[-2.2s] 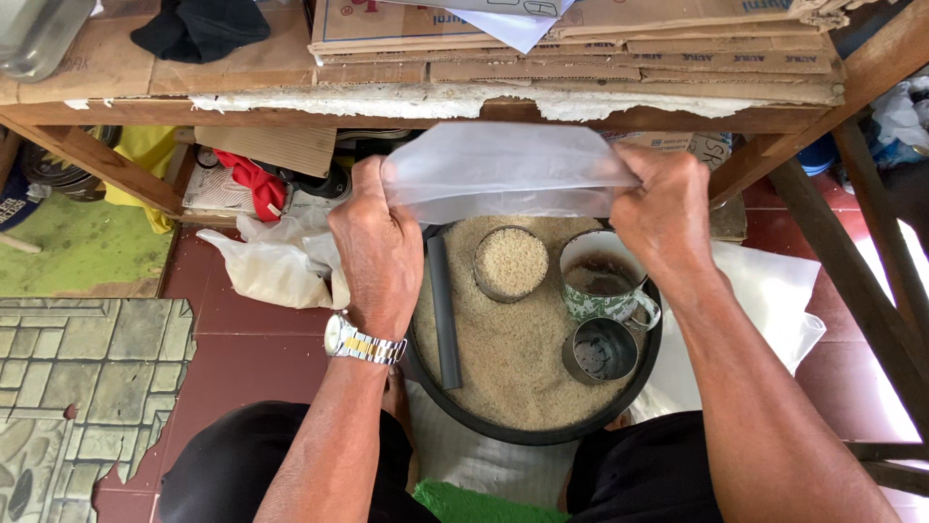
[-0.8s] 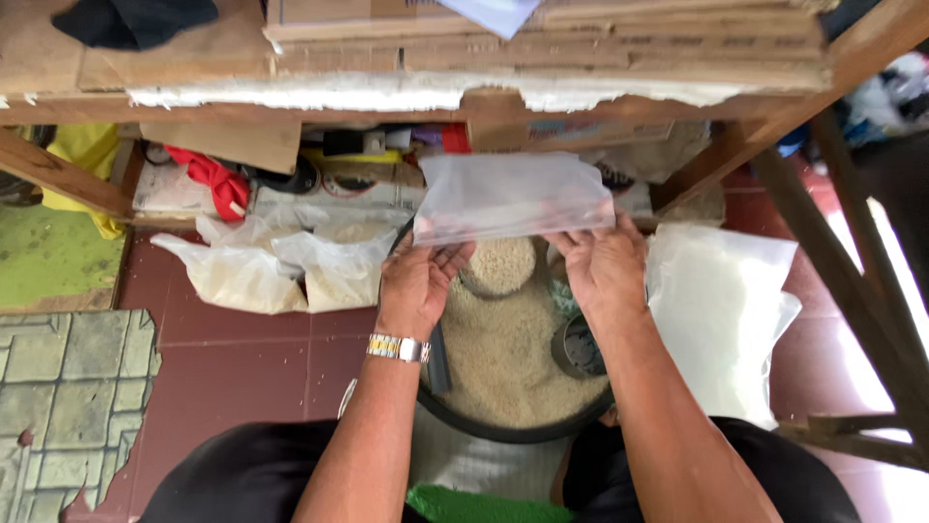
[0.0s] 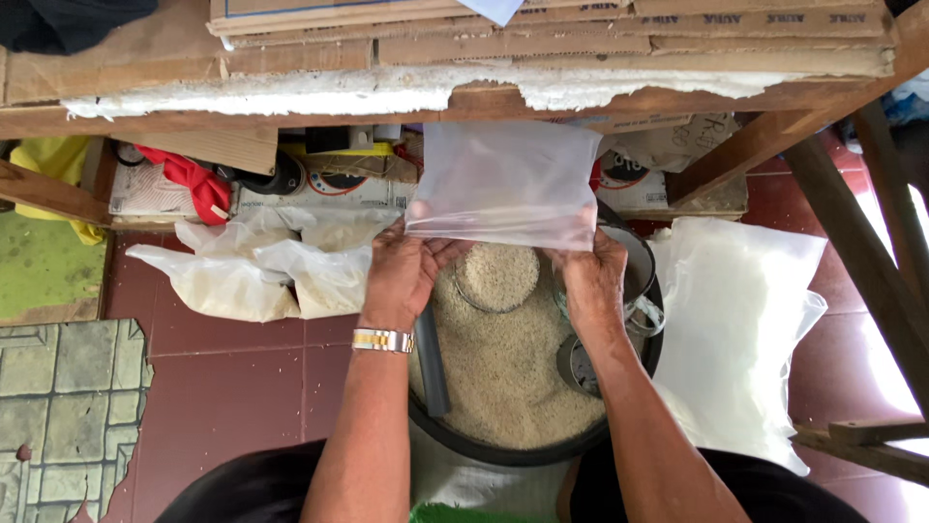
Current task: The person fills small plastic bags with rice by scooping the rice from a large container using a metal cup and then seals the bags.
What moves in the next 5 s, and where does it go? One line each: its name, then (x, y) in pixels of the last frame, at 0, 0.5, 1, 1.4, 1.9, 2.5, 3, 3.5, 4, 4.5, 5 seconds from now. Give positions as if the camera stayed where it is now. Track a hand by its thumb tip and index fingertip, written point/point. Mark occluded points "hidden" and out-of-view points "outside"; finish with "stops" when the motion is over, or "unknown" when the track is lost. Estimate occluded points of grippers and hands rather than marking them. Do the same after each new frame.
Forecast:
translucent plastic bag: (505, 186) (517, 196) (512, 206) (503, 196) (552, 265) (546, 271) (531, 277) (559, 352) (554, 350) (557, 294) (506, 270)
tall metal measuring cup: (496, 278) (496, 278) (488, 275) (506, 288) (584, 371) (580, 366) (588, 371) (710, 419) (706, 408) (647, 340) (552, 333)
left hand: (423, 210)/(436, 211) (457, 252)/(456, 238) (453, 262)/(445, 239) (450, 282)/(445, 265) (524, 353)/(510, 333) (508, 366)/(513, 342) (537, 368)/(547, 344) (665, 442)/(641, 405) (664, 444)/(656, 386) (583, 383)/(601, 343) (475, 308)/(500, 308)
right hand: (560, 220)/(548, 215) (545, 258)/(523, 263) (524, 250)/(523, 230) (551, 246)/(527, 239) (632, 323)/(608, 313) (632, 337)/(606, 341) (651, 309)/(610, 314) (696, 282)/(671, 287) (676, 268)/(656, 260) (666, 244)/(634, 201) (544, 246)/(548, 273)

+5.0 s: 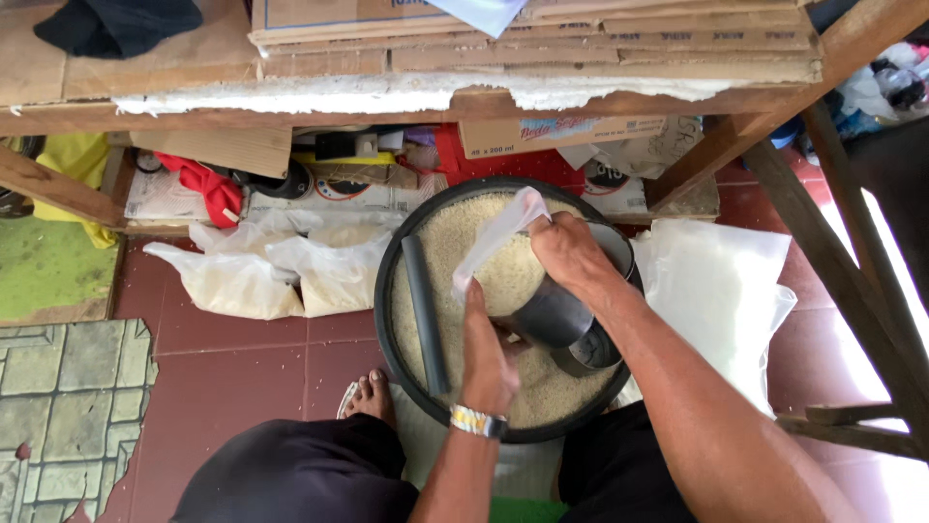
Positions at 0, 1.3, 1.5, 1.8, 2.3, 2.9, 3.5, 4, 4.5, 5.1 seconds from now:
translucent plastic bag: (496, 247) (496, 237) (514, 245) (510, 248) (522, 251) (494, 251) stops
tall metal measuring cup: (537, 295) (535, 269) (574, 264) (565, 261) (566, 258) (575, 246) (571, 222) (571, 209) (573, 200) (576, 189)
left hand: (469, 275)/(492, 284) (455, 269)/(495, 272) (494, 290)/(527, 289) (499, 278)/(523, 294) (503, 225)/(501, 215) (479, 208)/(478, 210) (466, 204)/(471, 206) (450, 202)/(461, 186) stops
right hand: (529, 225)/(534, 254) (518, 253)/(562, 252) (547, 242)/(587, 232) (541, 244)/(586, 227) (538, 251)/(571, 242) (558, 242)/(597, 219) (554, 215)/(593, 184) (549, 210)/(602, 169) (545, 200)/(611, 158) (540, 195)/(604, 147)

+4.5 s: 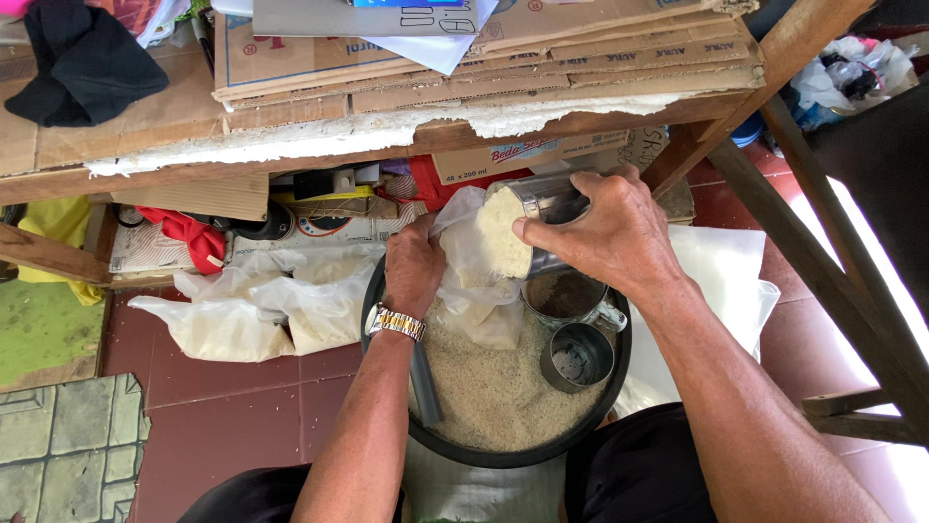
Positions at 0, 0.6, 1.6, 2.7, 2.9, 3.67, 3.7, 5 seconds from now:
tall metal measuring cup: (541, 224) (544, 213) (538, 189) (531, 180) (525, 179) (519, 173) (517, 173) (512, 168)
left hand: (433, 231)/(445, 214) (428, 230)/(441, 216) (432, 225)/(438, 213) (442, 222)/(438, 202) (437, 210)/(444, 211) (432, 206)/(438, 207) stops
right hand: (513, 227)/(575, 179) (508, 223)/(567, 170) (503, 225)/(555, 167) (498, 227)/(546, 166) (493, 231)/(540, 165) (487, 229)/(535, 155) (486, 230)/(535, 156) (480, 233)/(530, 152)

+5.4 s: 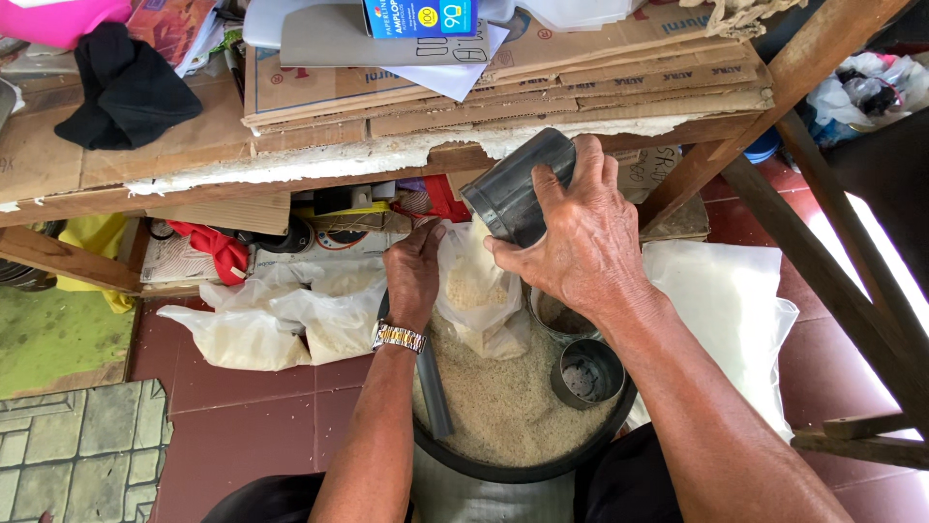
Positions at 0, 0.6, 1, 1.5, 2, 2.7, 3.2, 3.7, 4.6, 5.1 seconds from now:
tall metal measuring cup: (524, 189) (517, 186) (518, 191) (512, 189) (503, 188) (494, 191) (494, 191) (517, 196) (499, 392) (499, 392)
left hand: (441, 231)/(443, 220) (437, 232)/(442, 223) (439, 231)/(442, 222) (438, 230)/(442, 223) (439, 231)/(443, 223) (436, 231)/(442, 225) (439, 231)/(443, 224) (439, 229)/(446, 224) (446, 229)/(455, 224) (461, 227)/(470, 226)
right hand: (493, 251)/(542, 182) (486, 252)/(537, 177) (491, 258)/(532, 179) (492, 259)/(524, 178) (491, 262)/(507, 174) (485, 256)/(507, 181) (478, 263)/(508, 183) (482, 279)/(532, 195) (523, 316)/(532, 323) (519, 250)/(521, 247)

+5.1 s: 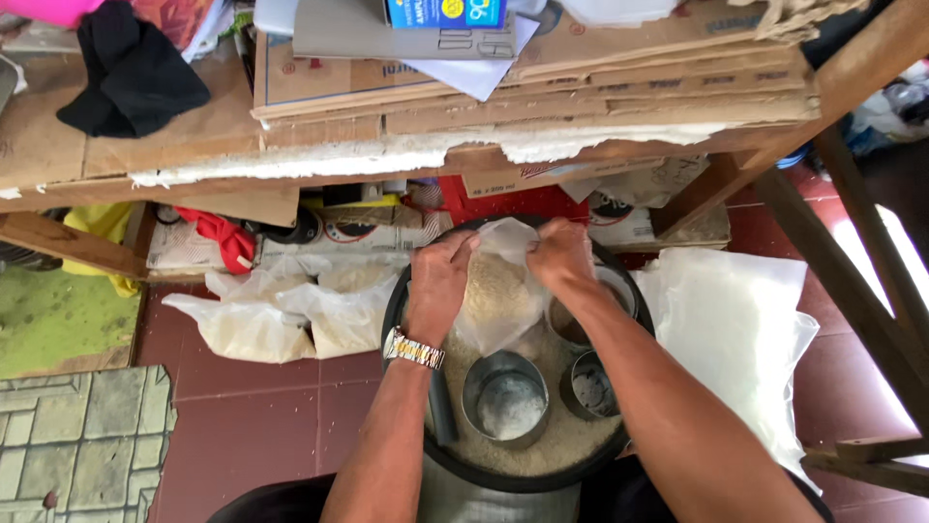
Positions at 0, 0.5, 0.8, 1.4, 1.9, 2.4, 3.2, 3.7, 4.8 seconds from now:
translucent plastic bag: (499, 286) (532, 275) (516, 253) (506, 271) (508, 272) (522, 259) (508, 388) (559, 365) (575, 363)
left hand: (474, 235)/(484, 234) (517, 189)/(534, 196) (512, 162)/(524, 180) (437, 299)/(424, 277) (427, 308)/(438, 306) (354, 268)/(368, 245) (326, 379)/(340, 389) (614, 503)/(522, 383) (573, 321)/(564, 377)
right hand: (532, 257)/(534, 253) (589, 226)/(588, 245) (592, 194)/(619, 229) (594, 213)/(616, 236) (594, 203)/(582, 214) (687, 156)/(703, 218) (689, 292)/(770, 360) (674, 322)/(725, 393) (606, 375)/(603, 305)

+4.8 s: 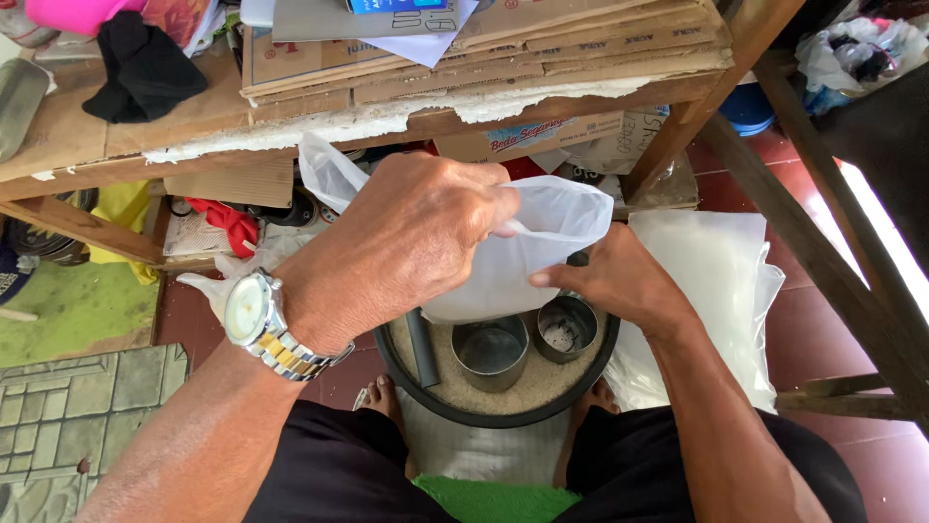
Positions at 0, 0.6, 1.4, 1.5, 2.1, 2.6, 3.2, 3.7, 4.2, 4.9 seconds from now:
translucent plastic bag: (493, 254) (535, 291) (507, 252) (504, 250) (498, 219) (469, 240) (479, 240) (495, 291) (475, 317) (484, 272)
left hand: (472, 202)/(463, 241) (533, 217)/(527, 261) (384, 258)/(378, 231) (441, 296)/(416, 228) (419, 260)/(427, 264) (397, 275)/(400, 281) (433, 284)/(428, 285) (422, 295)/(426, 312) (421, 308)/(420, 327) (390, 279)/(413, 291)
right hand: (530, 274)/(532, 222) (557, 277)/(570, 246) (575, 261)/(570, 248) (574, 257)/(567, 263) (588, 251)/(576, 258) (561, 260)/(554, 279) (559, 260)/(552, 279) (567, 275)/(568, 286) (487, 356)/(475, 310) (512, 267)/(536, 290)

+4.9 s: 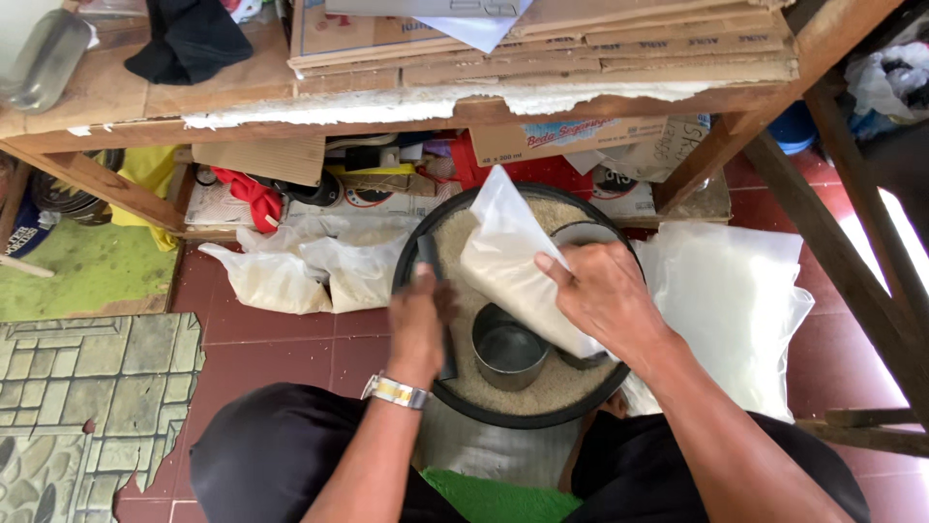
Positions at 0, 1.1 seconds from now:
left hand: (424, 267)/(445, 282) (446, 252)/(503, 240)
right hand: (552, 266)/(575, 291) (556, 241)/(579, 295)

